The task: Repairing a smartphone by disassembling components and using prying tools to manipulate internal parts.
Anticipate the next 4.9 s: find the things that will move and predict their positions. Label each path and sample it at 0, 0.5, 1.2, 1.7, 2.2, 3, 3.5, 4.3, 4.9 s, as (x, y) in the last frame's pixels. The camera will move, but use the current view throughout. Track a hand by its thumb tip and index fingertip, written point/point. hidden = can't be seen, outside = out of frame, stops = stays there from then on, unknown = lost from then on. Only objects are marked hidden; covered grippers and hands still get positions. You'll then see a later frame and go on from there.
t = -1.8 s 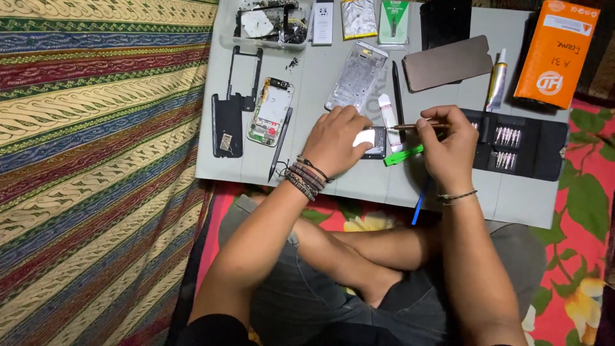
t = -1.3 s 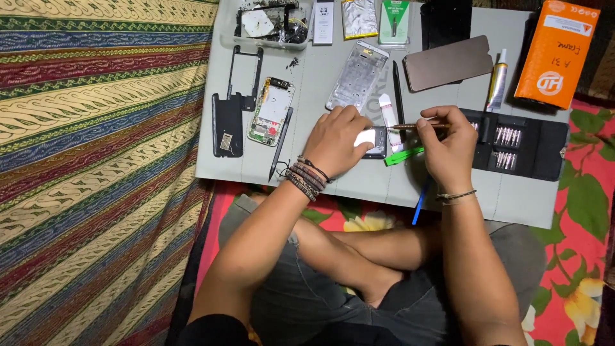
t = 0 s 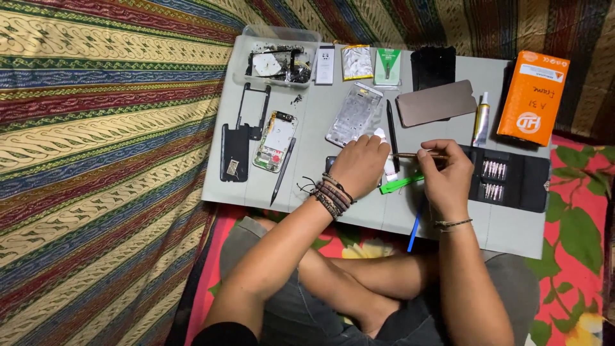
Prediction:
copper precision screwdriver: (418, 156) (419, 155) (421, 154) (424, 153) (420, 155) (425, 150) (422, 154) (393, 172) (393, 173)
left hand: (378, 157)/(378, 155) (380, 149)/(380, 150) (380, 155)/(379, 152) (382, 157)/(379, 149) (347, 127)/(351, 133) (338, 118)/(340, 118) (348, 115)/(344, 116) (351, 180)/(351, 161) (340, 183)/(334, 157)
right hand: (423, 152)/(423, 147) (426, 152)/(426, 146) (427, 151)/(427, 145) (429, 150)/(430, 145) (425, 150)/(426, 145) (432, 149)/(434, 143) (428, 148)/(429, 144) (394, 174)/(392, 166) (390, 179)/(391, 170)

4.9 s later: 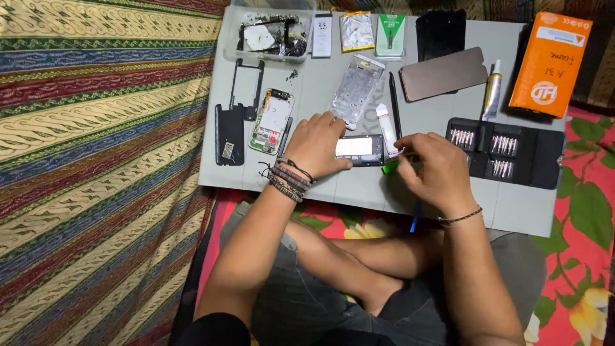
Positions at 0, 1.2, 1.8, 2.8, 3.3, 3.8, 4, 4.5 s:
left hand: (346, 163)/(339, 136) (365, 164)/(363, 134) stops

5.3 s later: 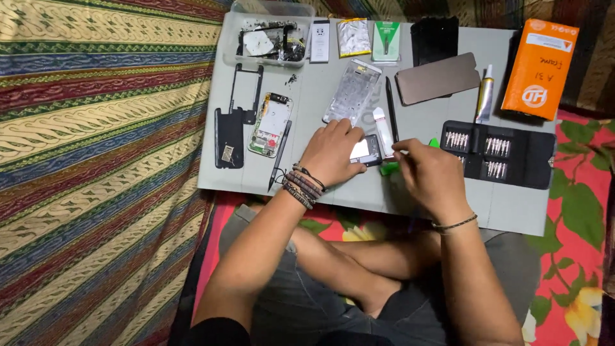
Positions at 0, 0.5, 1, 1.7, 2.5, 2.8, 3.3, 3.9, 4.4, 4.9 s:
copper precision screwdriver: (394, 157) (404, 156) (405, 153) (409, 148) (413, 146) (415, 145) (405, 150) (391, 155) stops
left hand: (361, 166)/(359, 137) (360, 167)/(357, 138) (362, 167)/(360, 139) (377, 149)/(372, 146) (358, 95)/(364, 92) (335, 84)/(347, 75) (344, 170)/(343, 138) (347, 170)/(337, 137) stops
right hand: (404, 160)/(396, 149) (406, 164)/(399, 154) (411, 155)/(408, 147) (419, 150)/(414, 141) (423, 147)/(419, 138) (425, 145)/(421, 137) (411, 152)/(406, 144) (397, 157)/(393, 152) (394, 160)/(389, 157) (382, 148)/(379, 146)

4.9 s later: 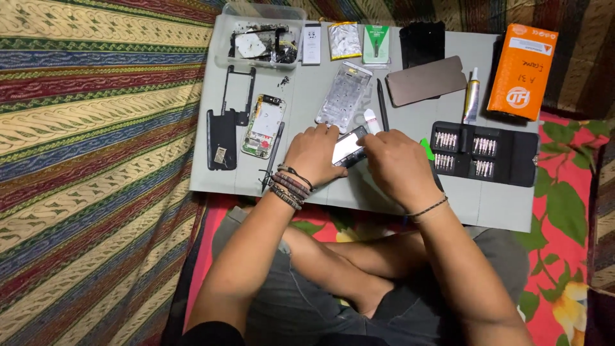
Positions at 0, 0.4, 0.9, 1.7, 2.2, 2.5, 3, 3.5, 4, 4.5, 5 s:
copper precision screwdriver: (380, 156) (379, 155) (379, 153) (365, 165) (344, 170) (335, 170) hidden hidden hidden hidden hidden
left hand: (343, 170)/(333, 139) (341, 168)/(333, 138) (343, 170)/(335, 138) (320, 159)/(312, 147) (319, 159)/(314, 154) (319, 159)/(313, 154) (321, 156)/(315, 153) (321, 156)/(316, 155) (321, 151)/(316, 154) stops
right hand: (374, 150)/(371, 148) (378, 154)/(373, 147) (392, 155)/(382, 146) (370, 167)/(363, 160) (350, 171)/(343, 164) (342, 170)/(339, 167) (335, 169)/(323, 162) (331, 168)/(323, 162) (340, 182)/(328, 163) (338, 172)/(332, 164) (339, 179)/(330, 163)

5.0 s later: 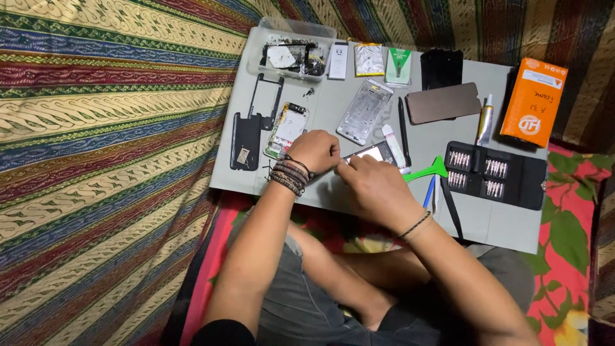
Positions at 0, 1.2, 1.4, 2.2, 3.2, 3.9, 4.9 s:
copper precision screwdriver: hidden hidden hidden (383, 174) (374, 180) (389, 174) (419, 163)
left hand: (335, 159)/(329, 163) (333, 159)/(330, 164) (336, 161)/(331, 163) (337, 162)/(330, 163) (337, 163)/(331, 163) (358, 174)/(361, 162) (361, 141)/(365, 139)
right hand: (352, 187)/(345, 171) (352, 181)/(348, 173) (346, 187)/(350, 175) (390, 171)/(388, 165) (378, 177)/(375, 173) (395, 171)/(394, 166) (427, 165)/(423, 160)

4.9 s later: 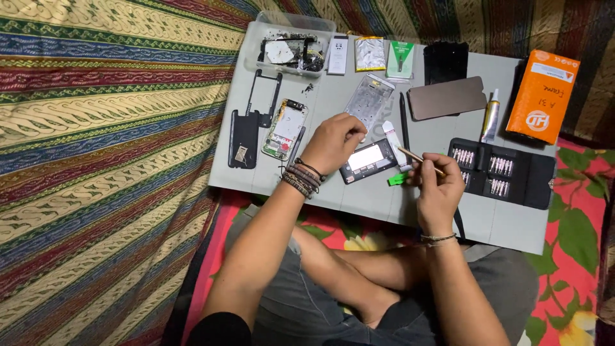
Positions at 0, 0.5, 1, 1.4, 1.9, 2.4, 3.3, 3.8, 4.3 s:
copper precision screwdriver: (420, 160) (404, 152) (404, 150) (404, 150) (403, 149) (402, 150) (399, 151) (397, 155) (360, 171)
left hand: (360, 137)/(363, 135) (359, 121)/(367, 117) (352, 108)/(355, 105) (354, 108)/(353, 106) (363, 110)/(361, 109) (368, 112)/(366, 111) (345, 117)/(344, 115) (343, 156)/(341, 150) (334, 166)/(334, 156)
right hand: (428, 161)/(424, 156) (405, 169)/(401, 160) (402, 169)/(402, 158) (402, 169)/(402, 158) (402, 168)/(401, 158) (401, 168)/(400, 158) (396, 168)/(395, 158) (394, 174)/(392, 162) (363, 172)/(361, 171)

